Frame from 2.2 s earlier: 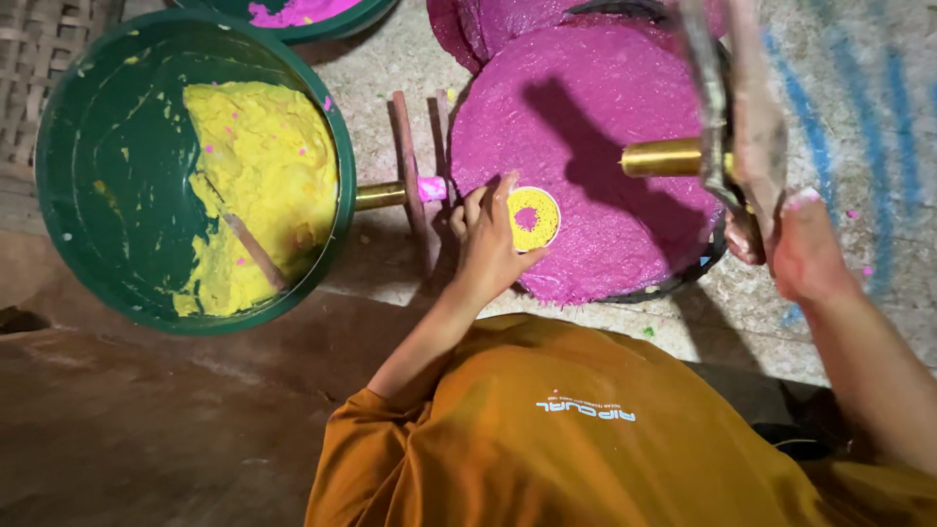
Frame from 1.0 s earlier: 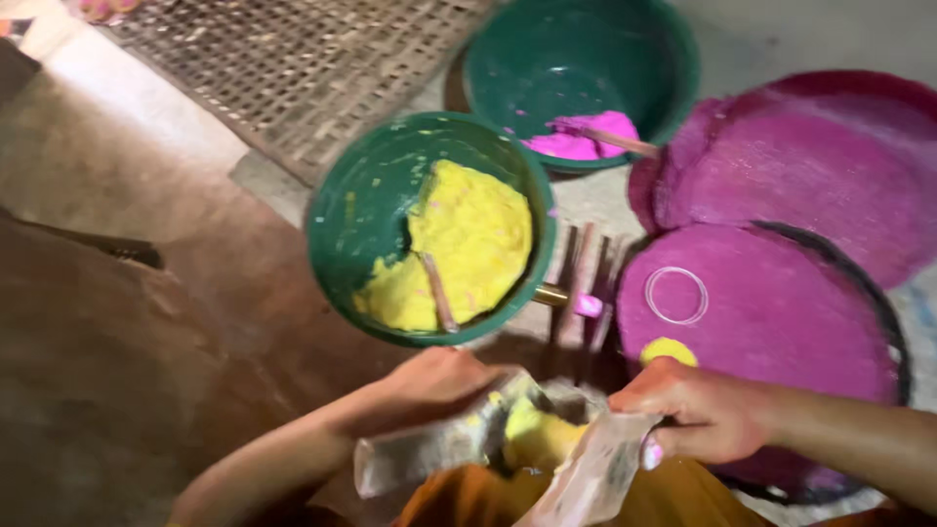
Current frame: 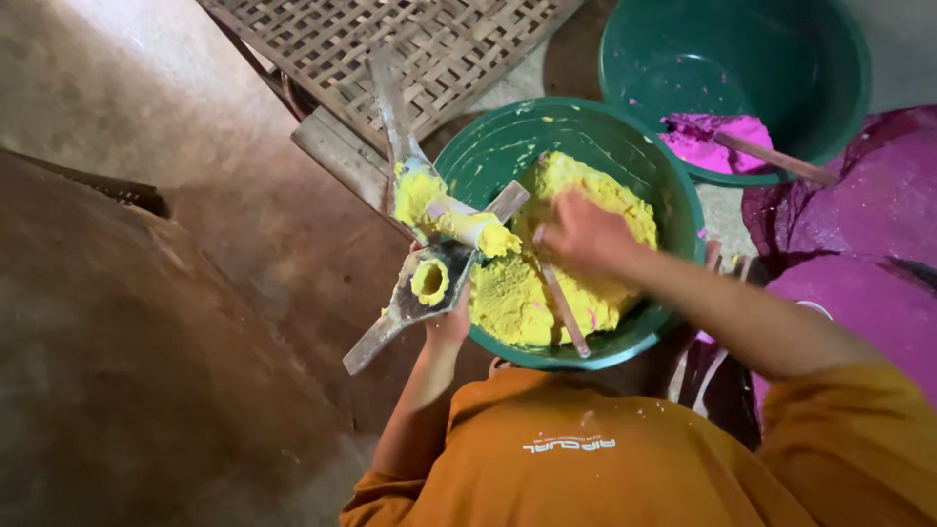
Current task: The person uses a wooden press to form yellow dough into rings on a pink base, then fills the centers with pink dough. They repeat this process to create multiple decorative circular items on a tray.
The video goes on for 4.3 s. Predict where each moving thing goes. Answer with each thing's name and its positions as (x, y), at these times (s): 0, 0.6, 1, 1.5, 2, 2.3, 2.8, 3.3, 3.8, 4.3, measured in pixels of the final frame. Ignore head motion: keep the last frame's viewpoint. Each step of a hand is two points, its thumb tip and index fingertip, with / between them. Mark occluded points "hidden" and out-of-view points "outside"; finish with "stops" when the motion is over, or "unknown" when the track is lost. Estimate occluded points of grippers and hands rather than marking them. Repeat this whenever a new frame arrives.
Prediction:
wooden dough press with brass barrel and yellow-coated plunger: (432, 263) (429, 263) (426, 256) (500, 276) (477, 275) (498, 276) (471, 214) (459, 172) (720, 343) (875, 526)
wooden spatula coated in yellow dough: (562, 307) (570, 260) (574, 337) (615, 265) (578, 274) (556, 284) (528, 287) (526, 268) (532, 276) (538, 283)
left hand: (468, 271)/(444, 243) (469, 263)/(451, 239) (464, 255)/(445, 232) (523, 278)/(510, 218) (511, 282)/(492, 225) (522, 280)/(506, 221) (498, 220)/(482, 183) (465, 172)/(439, 144) (650, 381)/(684, 344) outside
right hand: (552, 241)/(562, 212) (618, 282)/(570, 259) (620, 372)/(571, 328) (668, 272)/(630, 255) (668, 307)/(628, 270) (603, 303)/(579, 273) (587, 312)/(566, 281) (577, 305)/(559, 284) (934, 339)/(856, 242) outside

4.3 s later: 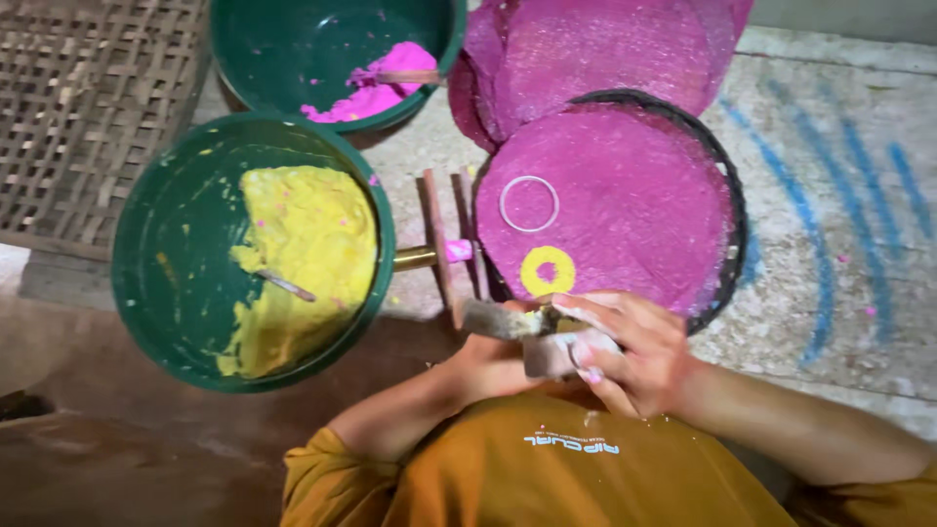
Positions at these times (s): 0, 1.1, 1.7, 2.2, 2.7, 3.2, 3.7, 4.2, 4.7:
wooden dough press with brass barrel and yellow-coated plunger: (539, 334) (870, 269) (846, 297) (801, 197) (840, 213) (651, 224) (574, 228) (563, 226) (548, 240)
thin white ring mold: (529, 203) (529, 203) (529, 203) (529, 203) (536, 254) (536, 262) stops
round black tray lined with pink mesh: (609, 217) (591, 226) (600, 226) (610, 225) (597, 222) stops
left hand: (570, 369)/(578, 325) (643, 155)/(669, 135) (632, 127)/(625, 98) (489, 209)/(475, 189) (531, 284)/(529, 276) (523, 232)/(518, 202) (439, 181)/(469, 182) (452, 193)/(470, 195) (434, 193)/(457, 201)
right hand: (583, 369)/(580, 346) (817, 336)/(810, 295) (794, 357)/(801, 330) (751, 261)/(772, 224) (773, 276)/(787, 252) (700, 278)/(667, 267) (631, 234)/(641, 273) (599, 237)/(626, 258) (590, 249)/(600, 270)

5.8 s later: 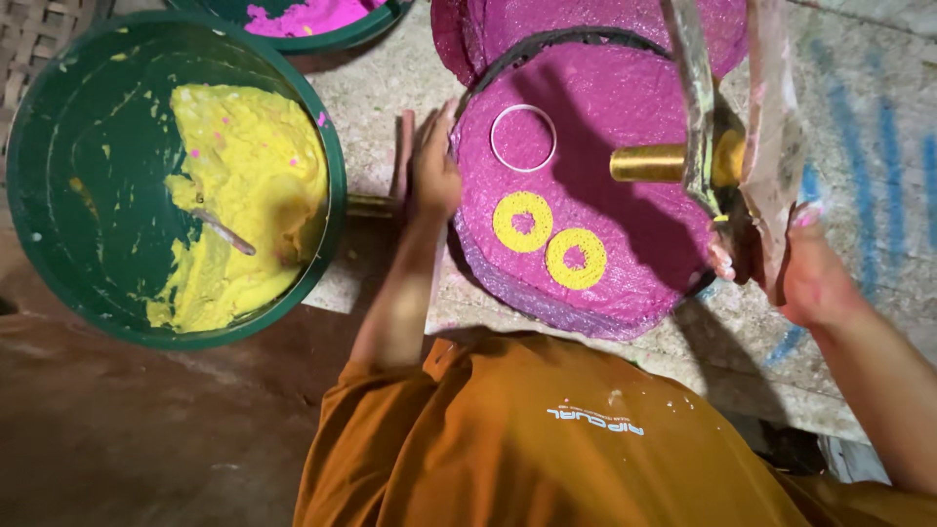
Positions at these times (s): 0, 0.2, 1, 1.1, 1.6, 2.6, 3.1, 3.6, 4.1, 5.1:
wooden dough press with brass barrel and yellow-coated plunger: (725, 158) (715, 160) (568, 167) (552, 145) (532, 140) (688, 138) (779, 154) (632, 449) (344, 452) outside
thin white ring mold: (523, 138) (523, 143) (511, 163) (510, 165) (502, 179) (501, 172) (562, 103) (547, 78) stops
round black tray lined with pink mesh: (593, 183) (431, 200) stops
wooden spatula coated in yellow dough: (223, 231) (223, 231) (223, 231) (223, 231) (223, 231) (223, 231) (223, 231) (223, 231) (223, 231) (144, 149)
left hand: (450, 150)/(456, 98) (471, 184)/(492, 147) (402, 78)/(465, 83) (386, 73)/(439, 88) (396, 84)/(428, 102) (528, 192)/(483, 130) (613, 155)/(594, 32) (572, 387)/(594, 378) (267, 453)/(287, 414) (13, 286)/outside
right hand: (813, 203)/(726, 216) (803, 205)/(725, 205) (627, 171)/(619, 222) (607, 153)/(614, 209) (576, 148)/(599, 177) (719, 178)/(706, 188) (803, 214)/(743, 217) (729, 501)/(714, 398) (472, 499)/(481, 428) (137, 152)/(118, 140)

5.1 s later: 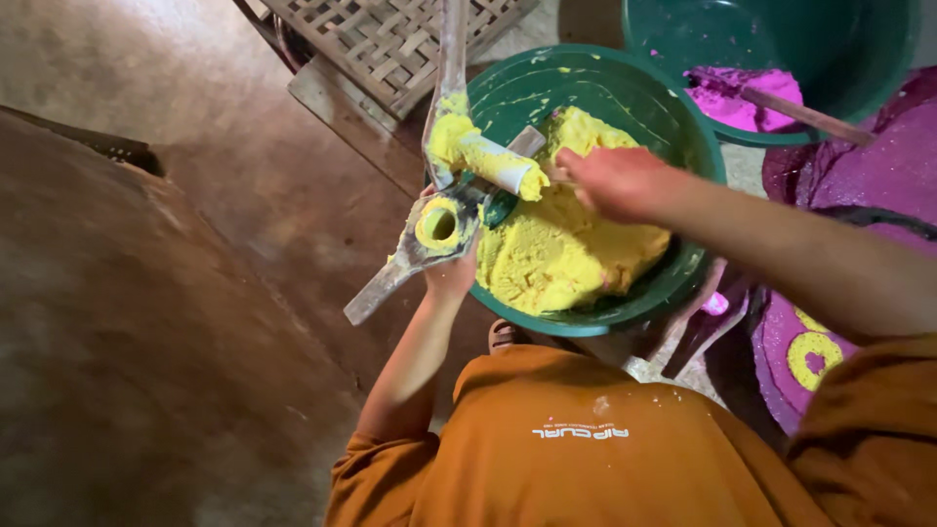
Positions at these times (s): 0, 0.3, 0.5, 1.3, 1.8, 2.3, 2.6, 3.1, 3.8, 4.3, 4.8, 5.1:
wooden dough press with brass barrel and yellow-coated plunger: (444, 212) (446, 210) (448, 206) (510, 226) (518, 223) (513, 214) (451, 177) (485, 165) (536, 177) (780, 420) (878, 449) outside
round black tray lined with pink mesh: (857, 315) (857, 315) (857, 315) (857, 315) (857, 315) (857, 315) (857, 315) (857, 315) (857, 315) (857, 315) (857, 315) (808, 351)
wooden spatula coated in yellow dough: (561, 176) (569, 199) (554, 230) (554, 242) (555, 235) (546, 225) (580, 175) (572, 178) (535, 220) (511, 246) stops
left hand: (478, 217)/(461, 192) (482, 212)/(468, 190) (481, 209)/(471, 190) (548, 260)/(537, 203) (541, 247)/(541, 191) (537, 232)/(529, 179) (488, 185)/(465, 146) (508, 175)/(485, 133) (541, 228)/(558, 214) (741, 430)/(748, 402) (834, 460)/(871, 428) (745, 246)/(735, 224)
right hand: (594, 182)/(572, 166) (600, 211)/(594, 209) (574, 243)/(563, 237) (597, 250)/(582, 235) (597, 252)/(593, 240) (589, 246)/(580, 222) (650, 223)/(622, 176) (599, 229)/(588, 196) (664, 227)/(674, 153) (905, 504)/(932, 481) outside/(877, 477) outside

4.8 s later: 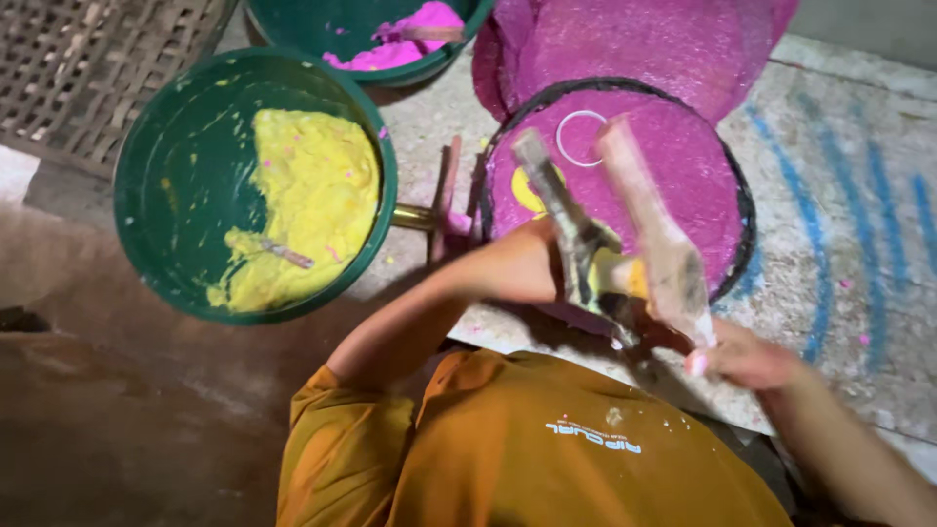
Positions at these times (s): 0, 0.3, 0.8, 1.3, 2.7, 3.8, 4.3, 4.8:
wooden dough press with brass barrel and yellow-coated plunger: (622, 271) (743, 276) (746, 268) (732, 260) (605, 249) (583, 179) (593, 203) (703, 179)
thin white ring mold: (584, 139) (584, 139) (584, 139) (584, 139) (584, 139) (584, 139) (584, 139) (546, 211)
round black tray lined with pink mesh: (618, 205) (613, 205) (617, 219) (642, 228) (628, 209) stops
left hand: (579, 301)/(605, 257) (517, 140)/(504, 125) (506, 240)/(481, 201) (522, 235)/(505, 197) (512, 128)/(580, 103) (499, 104)/(515, 106) (506, 126)/(526, 129) (538, 245)/(557, 170)
right hand: (683, 360)/(652, 291) (719, 369)/(722, 339) (714, 353)/(725, 313) (698, 342)/(704, 299) (675, 286)/(635, 307) (623, 202)/(621, 241) (633, 220)/(635, 267) (761, 223)/(706, 224)

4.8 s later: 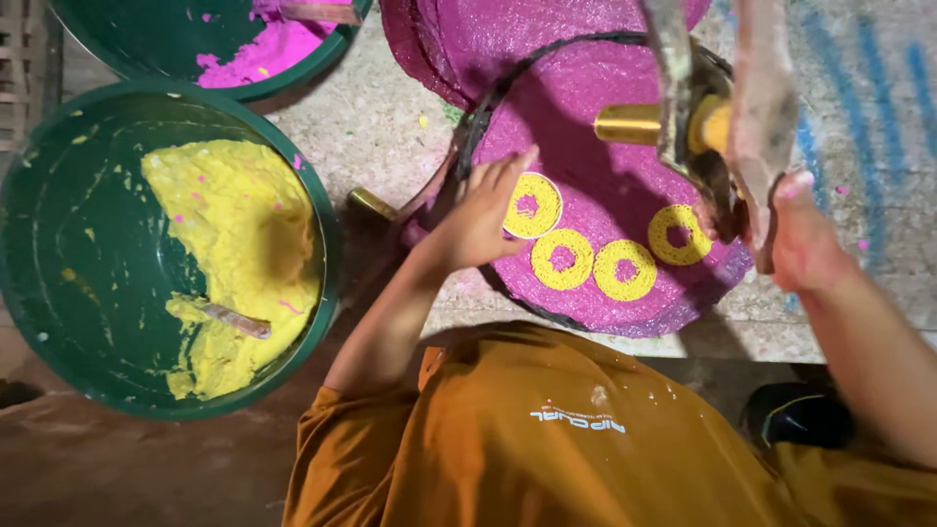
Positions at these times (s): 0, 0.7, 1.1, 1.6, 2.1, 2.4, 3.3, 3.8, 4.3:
wooden dough press with brass barrel and yellow-coated plunger: (713, 124) (730, 142) (610, 119) (590, 117) (563, 117) (639, 98) (808, 176) (485, 470) (172, 488)
thin white ring mold: (529, 205) (558, 124) (571, 103) (586, 78) stops
left hand: (528, 239)/(530, 147) (575, 130)/(561, 57) (444, 22)/(501, 40) (452, 45)/(485, 62) (436, 35)/(470, 57) (508, 55)/(540, 53) (657, 199)/(691, 59) (461, 434)/(469, 413) (172, 514)/(195, 460)
right hand: (796, 179)/(722, 175) (799, 201)/(726, 212) (660, 129)/(662, 192) (632, 125)/(645, 165) (606, 130)/(624, 171) (713, 119)/(712, 154) (811, 261)/(776, 263) outside/(553, 435) (325, 429)/(289, 394)

